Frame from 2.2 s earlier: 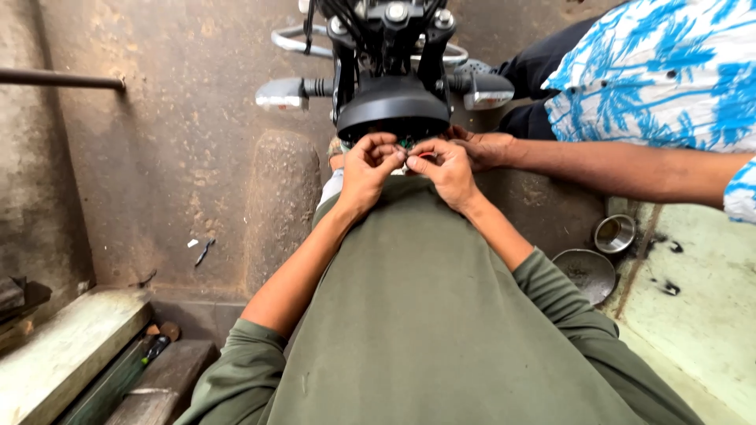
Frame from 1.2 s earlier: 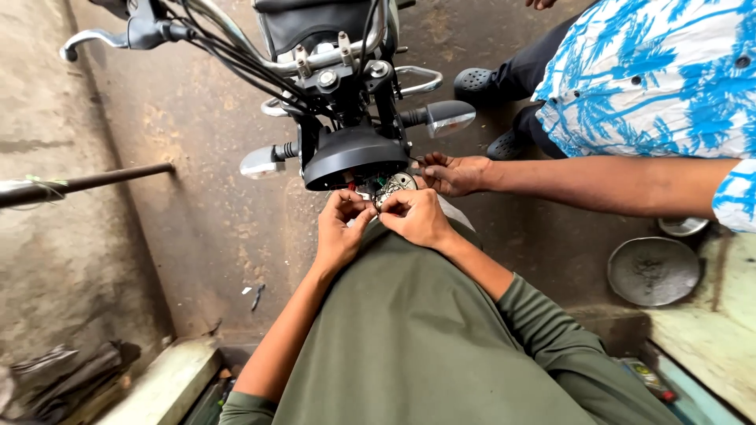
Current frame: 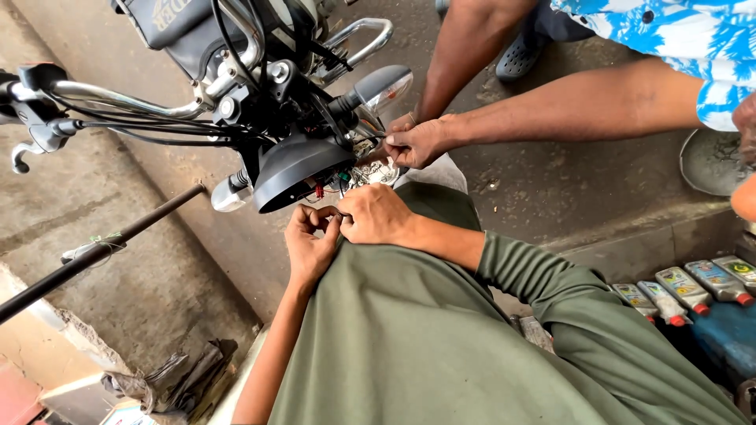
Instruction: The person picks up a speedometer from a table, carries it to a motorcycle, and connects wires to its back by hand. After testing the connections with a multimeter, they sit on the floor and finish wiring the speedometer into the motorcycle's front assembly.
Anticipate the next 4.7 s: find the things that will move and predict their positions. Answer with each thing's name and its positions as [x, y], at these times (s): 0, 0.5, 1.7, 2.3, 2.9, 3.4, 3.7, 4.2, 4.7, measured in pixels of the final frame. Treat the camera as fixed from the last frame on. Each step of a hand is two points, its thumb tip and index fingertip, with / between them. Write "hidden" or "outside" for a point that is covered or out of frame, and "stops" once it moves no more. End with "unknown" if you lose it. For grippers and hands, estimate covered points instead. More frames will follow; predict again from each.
thin black wire: [341, 210] [346, 217] [362, 233] [348, 220] [340, 203] [346, 197] [338, 198] stops
left hand: [336, 218]/[317, 224] [343, 226]/[341, 218] [357, 237]/[361, 231] [352, 229]/[352, 224] [339, 212]/[340, 207] [335, 201]/[341, 195] [317, 195]/[324, 192] [324, 205]/[322, 196] [331, 215]/[331, 207]
right hand: [346, 219]/[351, 215] [352, 231]/[359, 226] [367, 248]/[367, 242] [354, 235]/[360, 229] [344, 207]/[350, 199] [346, 183]/[348, 187] [353, 184]/[350, 184] [340, 204]/[338, 198] [350, 198]/[337, 188]

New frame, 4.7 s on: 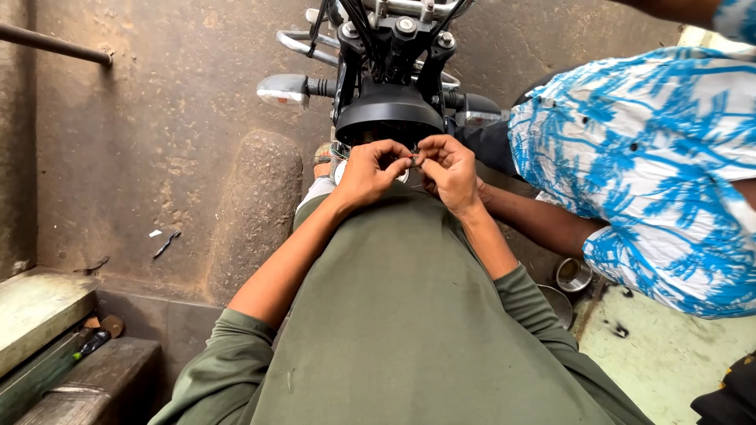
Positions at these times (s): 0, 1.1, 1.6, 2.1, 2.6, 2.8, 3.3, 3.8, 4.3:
thin black wire: [415, 156] [403, 176] [379, 176] [366, 181] [379, 185] stops
black cable with red and green leads: hidden hidden [443, 152] [448, 147] [438, 155] [428, 163] [458, 122] [451, 137] [443, 152]
left hand: [409, 161]/[408, 156] [403, 161]/[401, 160] [379, 157]/[378, 156] [370, 162]/[368, 162] [373, 184]/[370, 182] [382, 177]/[379, 175] [381, 182]/[378, 179] [377, 192]/[376, 190] [380, 188]/[377, 188]
right hand: [424, 160]/[421, 146] [401, 193]/[403, 194] [443, 158]/[448, 148] [445, 153]/[447, 152] [433, 160]/[430, 160] [421, 168]/[417, 169] [445, 126]/[440, 126] [417, 160]/[412, 160] [435, 167]/[434, 163]

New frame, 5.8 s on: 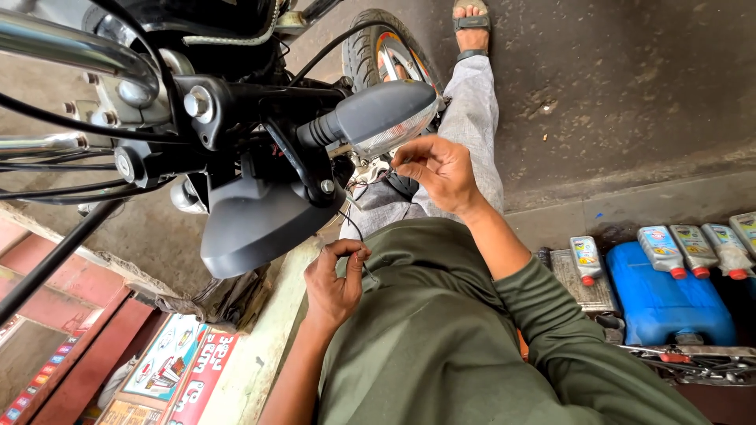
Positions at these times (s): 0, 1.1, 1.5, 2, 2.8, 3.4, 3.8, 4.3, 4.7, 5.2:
thin black wire: [359, 236] [369, 252] [355, 252] [338, 252] [304, 254] hidden hidden hidden [335, 247] [345, 245]
black cable with red and green leads: [390, 169] [373, 181] [381, 176] [417, 127] [393, 226] [384, 223] hidden hidden hidden hidden
left hand: [360, 250]/[355, 247] [377, 235]/[356, 217] [381, 239]/[375, 229] [344, 274]/[339, 265] [312, 267]/[306, 243] [338, 213]/[298, 186] [331, 213]/[307, 194] [339, 243]/[307, 232] [341, 255]/[337, 250] [333, 244]/[323, 226]
right hand: [403, 168]/[403, 154] [385, 188]/[382, 178] [390, 184]/[385, 173] [429, 130]/[436, 122] [375, 233]/[375, 217] [394, 223]/[390, 209] [445, 120]/[453, 121] [419, 195]/[425, 181] [348, 196]/[351, 197] [362, 203]/[346, 200]

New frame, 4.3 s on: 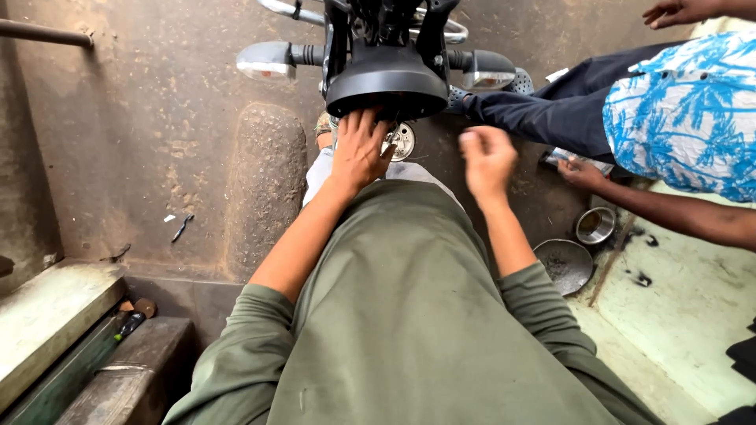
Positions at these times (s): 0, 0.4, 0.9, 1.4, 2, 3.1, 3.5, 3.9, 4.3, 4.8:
thin black wire: hidden [382, 152] [372, 164] [363, 175] [386, 138] hidden hidden hidden hidden [389, 132]
green wire connector: hidden [395, 122] [395, 122] [395, 122] [395, 122] [379, 112] [374, 109] [377, 115] [379, 116] [391, 122]
left hand: [392, 148]/[387, 121] [385, 160]/[380, 156] [407, 135]/[395, 126] [353, 192]/[344, 193] [390, 135]/[380, 140] [385, 107]/[385, 111] [384, 114]/[372, 102] [387, 126]/[381, 121] [384, 127]/[379, 123] [387, 134]/[386, 122]
right hand: [467, 135]/[469, 131] [399, 128]/[395, 132] [405, 138]/[393, 131] [409, 121]/[404, 123] [411, 117]/[414, 133] [389, 129]/[389, 148] [399, 108]/[407, 91] [409, 90]/[419, 77] [403, 103]/[417, 84] [417, 107]/[425, 89]

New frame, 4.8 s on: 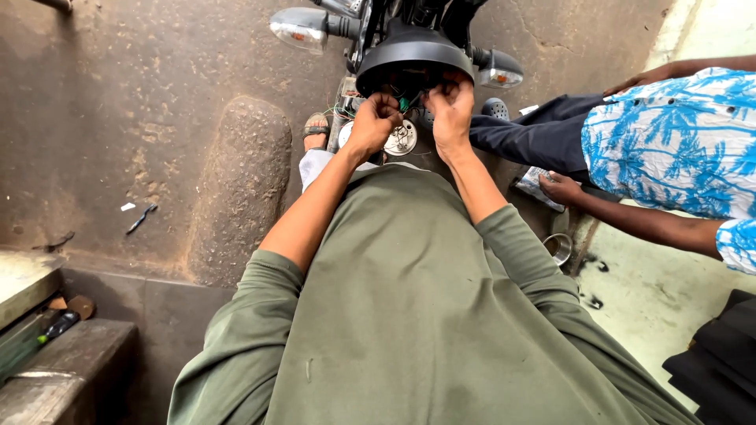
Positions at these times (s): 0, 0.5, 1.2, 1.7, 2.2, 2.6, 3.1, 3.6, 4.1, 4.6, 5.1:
thin black wire: [402, 113] [409, 117] [413, 110] [406, 104] [400, 99] [402, 110] [407, 105] [415, 103] [418, 106] [422, 108] [407, 105]
green wire connector: [404, 104] [414, 108] [410, 99] [406, 92] [402, 86] [407, 94] hidden hidden hidden [429, 97] [412, 91]
left hand: [397, 117]/[397, 105] [401, 118]/[408, 111] [407, 108]/[405, 110] [406, 76]/[411, 83] [385, 93]/[393, 83] [399, 108]/[380, 108] [384, 75]/[395, 82] [405, 96]/[405, 95] [415, 114]/[409, 98] [412, 116]/[414, 89] [405, 112]/[406, 90]
right hand: [434, 88]/[443, 73] [427, 110]/[434, 84] [430, 108]/[431, 100] [437, 89]/[440, 83] [418, 99]/[420, 97] [411, 110]/[417, 109] [417, 111]/[423, 107] [431, 101]/[434, 95] [430, 104]/[436, 102] [434, 99]/[433, 100] [425, 85]/[422, 87]

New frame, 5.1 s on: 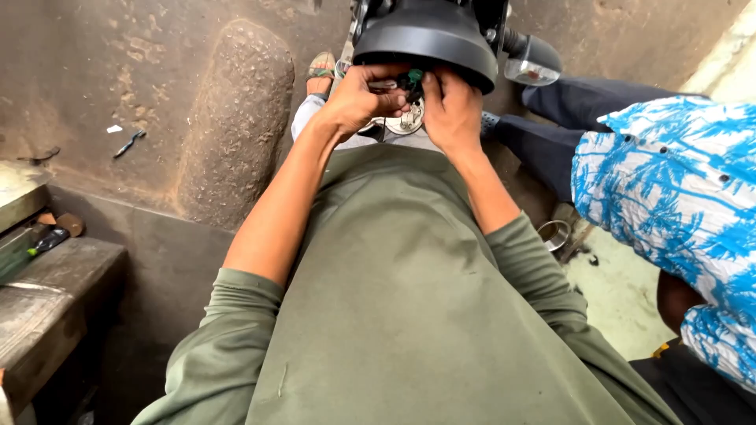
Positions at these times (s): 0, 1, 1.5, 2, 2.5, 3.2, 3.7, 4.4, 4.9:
thin black wire: [408, 92] [404, 97] [405, 102] [397, 119] [406, 121] hidden hidden hidden [405, 129]
green wire connector: [415, 77] [413, 82] [413, 89] hidden hidden hidden hidden hidden [420, 109]
left hand: [403, 100]/[411, 70] [404, 113]/[408, 68] [399, 122]/[406, 92] [409, 132]/[411, 110] [407, 135]/[414, 109] [409, 140]/[417, 113] [412, 139]/[421, 117] [405, 139]/[414, 116] [396, 135]/[413, 113]
right hand: [432, 73]/[429, 73] [413, 92]/[416, 87] [416, 93]/[416, 92] [408, 90]/[408, 80] [383, 46]/[397, 48] [389, 49]/[398, 38] [397, 57]/[404, 58] [412, 74]/[419, 64] [410, 61]/[396, 80]

